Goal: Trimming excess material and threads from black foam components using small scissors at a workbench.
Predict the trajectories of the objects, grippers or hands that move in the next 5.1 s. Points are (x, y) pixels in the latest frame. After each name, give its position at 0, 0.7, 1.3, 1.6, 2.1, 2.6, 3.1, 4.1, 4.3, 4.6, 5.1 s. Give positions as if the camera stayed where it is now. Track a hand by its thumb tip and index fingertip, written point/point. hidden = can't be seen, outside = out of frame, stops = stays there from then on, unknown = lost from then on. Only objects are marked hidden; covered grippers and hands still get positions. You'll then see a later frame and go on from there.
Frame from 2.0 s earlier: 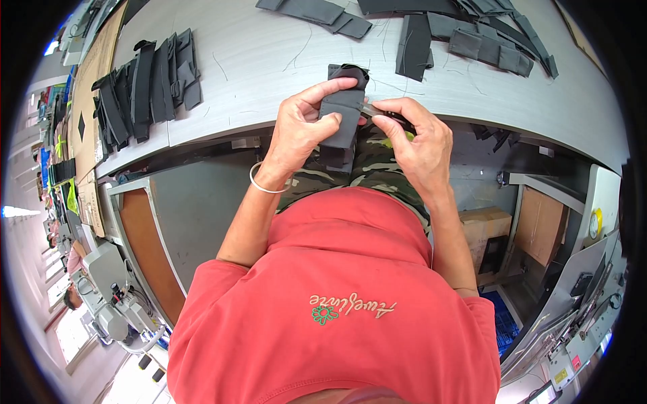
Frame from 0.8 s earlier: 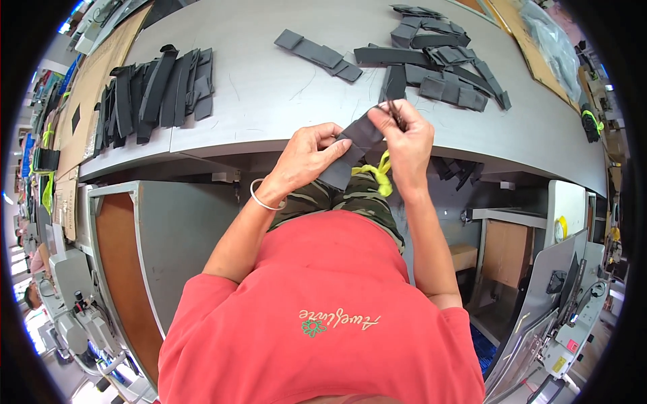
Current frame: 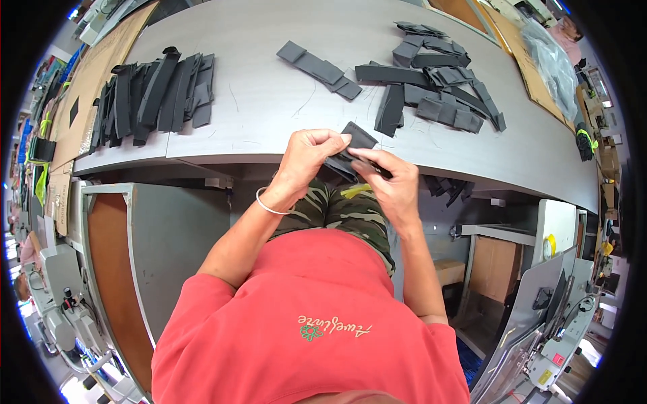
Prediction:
black foam strap with grey fabric loops: (350, 149) (347, 147) (348, 145) (342, 99) (320, 72) (308, 70) (315, 59) (305, 75) (298, 68) (305, 71) (318, 73)
small thread snips with yellow-green ribbon: (370, 164) (390, 147) (406, 136) (391, 127) (340, 102) (324, 99) (319, 96) (318, 113) (339, 93) (341, 84) (338, 89)
left hand: (345, 138)/(346, 151) (343, 132)/(342, 148) (351, 130)/(355, 129) (335, 118)/(331, 106) (318, 100)/(309, 91) (308, 100)/(299, 92) (286, 85)/(277, 72) (291, 85)/(307, 81) (297, 88)/(300, 86) (302, 92)/(307, 86) (315, 97)/(317, 91)
right hand: (358, 164)/(358, 148) (387, 148)/(384, 137) (395, 140)/(395, 122) (381, 128)/(379, 111) (333, 106)/(329, 93) (321, 102)/(319, 93) (299, 102)/(299, 91) (318, 117)/(308, 104) (323, 99)/(323, 84) (334, 87)/(334, 77) (331, 91)/(333, 83)

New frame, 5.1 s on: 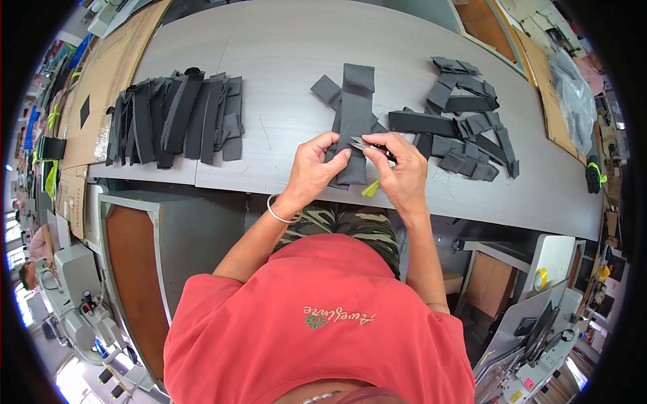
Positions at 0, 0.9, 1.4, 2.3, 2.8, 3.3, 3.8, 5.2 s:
black foam strap with grey fabric loops: (354, 124) (383, 153) (369, 176) (355, 176) (351, 169) stops
small thread snips with yellow-green ribbon: (373, 149) (399, 149) (393, 162) (382, 162) (404, 190) (373, 182) (379, 180) (370, 186)
left hand: (349, 152)/(351, 143) (359, 178)/(358, 168) (362, 162)/(363, 145) (362, 172)/(353, 145) (356, 161)/(346, 143) stops
right hand: (367, 151)/(369, 142) (377, 149)/(387, 127) (371, 164)/(368, 153) (380, 160)/(379, 152) (386, 190)/(387, 200) (370, 186)/(369, 178) (374, 183)/(373, 177) (358, 185)/(362, 183)

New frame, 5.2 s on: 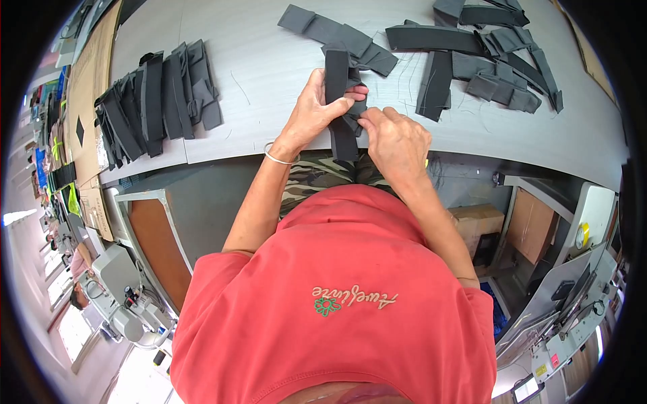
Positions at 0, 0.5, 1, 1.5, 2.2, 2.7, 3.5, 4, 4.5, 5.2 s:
black foam strap with grey fabric loops: (341, 105) (338, 107) (338, 105) (310, 130) (137, 112) stops
black foam strap with grey fabric loops: (339, 38) (339, 38) (339, 38) (339, 38) (339, 38) (339, 38) (329, 95) (329, 109) (330, 113) (335, 116)
small thread snips with yellow-green ribbon: (379, 123) (372, 121) (369, 121) (408, 103) (396, 105) (418, 103) (389, 102) (376, 90) (385, 91) (361, 89)
left hand: (350, 98)/(346, 74) (346, 99)/(344, 73) (345, 99)/(345, 74) (318, 137)/(323, 104) (161, 54)/(147, 43) (350, 45)/(351, 10) (303, 65)/(350, 71) (306, 77)/(346, 88) (308, 79)/(348, 98) (318, 85)/(357, 107)
right hand: (364, 123)/(370, 121) (356, 120)/(360, 116) (353, 117)/(356, 113) (404, 102)/(406, 95) (390, 106)/(394, 96) (407, 101)/(414, 91) (381, 105)/(382, 90) (365, 93)/(367, 76) (377, 87)/(376, 77) (358, 87)/(359, 80)

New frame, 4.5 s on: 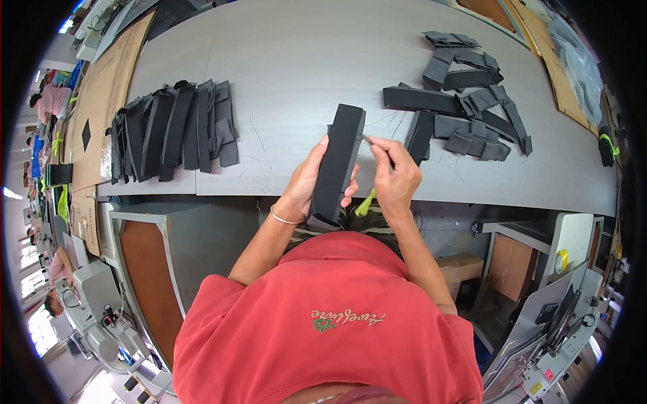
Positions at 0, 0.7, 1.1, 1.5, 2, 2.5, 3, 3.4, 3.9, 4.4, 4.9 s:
black foam strap with grey fabric loops: (337, 165) (341, 168) (354, 168) (360, 154) (343, 140) (341, 145) (340, 145) (335, 141) (334, 143) (335, 135) (331, 137)
small thread snips with yellow-green ribbon: (380, 149) (362, 147) (389, 141) (392, 116) (371, 155) (356, 167) (352, 165) (379, 139) (367, 154) (346, 157) (354, 167)
left hand: (320, 135)/(350, 154) (328, 141)/(357, 162) (340, 143)/(362, 170) (341, 176)/(364, 176) (342, 179)/(350, 159) (341, 190)/(349, 164) (342, 197)/(352, 163) (341, 191)/(349, 153) (339, 191)/(346, 154) (343, 188)/(348, 157) (345, 193)/(348, 149)
right hand: (374, 146)/(374, 138) (359, 145)/(361, 139) (381, 125)/(378, 114) (371, 125)/(375, 101) (372, 153)/(370, 139) (356, 170)/(354, 161) (351, 167)/(349, 161) (375, 139)/(373, 130) (363, 154)/(360, 145) (348, 159)/(343, 150) (339, 170)/(344, 162)

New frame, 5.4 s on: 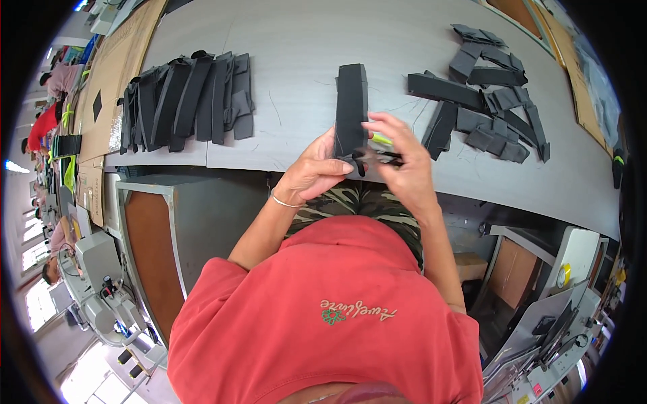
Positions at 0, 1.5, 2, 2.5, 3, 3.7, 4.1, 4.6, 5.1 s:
black foam strap with grey fabric loops: (351, 119) (358, 127) (360, 126) (359, 124) (360, 124) (346, 118) (344, 112) (364, 116) (367, 122)
small thread snips with yellow-green ribbon: (384, 157) (408, 130) (391, 134) (391, 135) (405, 128) (407, 113) (421, 117) (416, 129) (380, 158)
left hand: (351, 170)/(362, 126) (358, 142)/(363, 123) (361, 142)/(365, 122) (361, 142)/(361, 115) (360, 146)/(357, 128) (337, 142)/(348, 128) (338, 136)/(348, 123) (349, 130)/(352, 116) (357, 131)/(353, 110)
right hand: (377, 153)/(374, 123) (395, 133)/(402, 114) (379, 137)/(384, 120) (382, 133)/(388, 124) (394, 127)/(401, 113) (404, 114)/(407, 106) (411, 116)/(417, 102) (401, 124)/(405, 127) (378, 161)/(372, 144)

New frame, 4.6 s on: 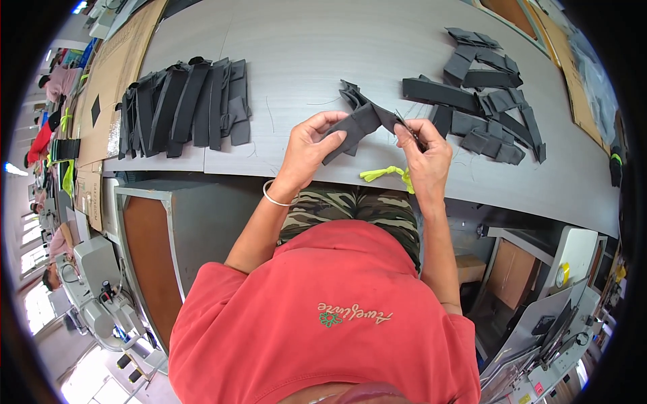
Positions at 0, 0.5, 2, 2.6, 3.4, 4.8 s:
black foam strap with grey fabric loops: (359, 121) (362, 127) (361, 157) (364, 158) (365, 158) (357, 215)
small thread snips with yellow-green ribbon: (410, 133) (375, 162) (374, 191) (393, 202) (402, 185) (421, 178)
left hand: (344, 135)/(348, 121) (352, 136)/(348, 115) (350, 159)/(351, 153) (360, 169)/(353, 150) (368, 183)/(370, 175) (365, 169)/(382, 172)
right hand: (395, 129)/(400, 131) (373, 165)/(367, 149) (364, 188)/(362, 181) (377, 199)/(380, 188) (387, 187)/(393, 173) (411, 181)/(416, 164)

